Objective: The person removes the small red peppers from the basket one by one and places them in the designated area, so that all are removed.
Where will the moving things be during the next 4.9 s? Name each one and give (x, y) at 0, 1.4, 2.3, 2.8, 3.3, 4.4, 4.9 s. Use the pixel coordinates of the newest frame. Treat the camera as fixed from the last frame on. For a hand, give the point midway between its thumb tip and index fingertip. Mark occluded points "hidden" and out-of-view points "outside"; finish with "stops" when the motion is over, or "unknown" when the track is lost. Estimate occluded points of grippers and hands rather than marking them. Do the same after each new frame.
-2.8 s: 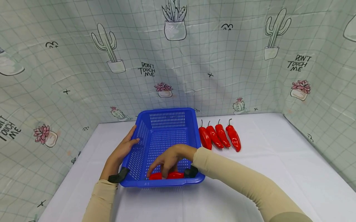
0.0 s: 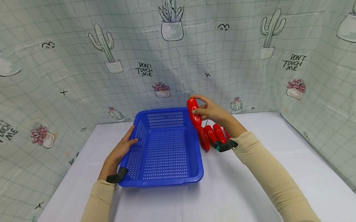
small red pepper: (194, 113) (216, 121) (223, 125) (229, 127) (233, 127) (239, 130) (237, 133)
right hand: (193, 105) (214, 110) (221, 116) (226, 116) (231, 117) (237, 120) (233, 125)

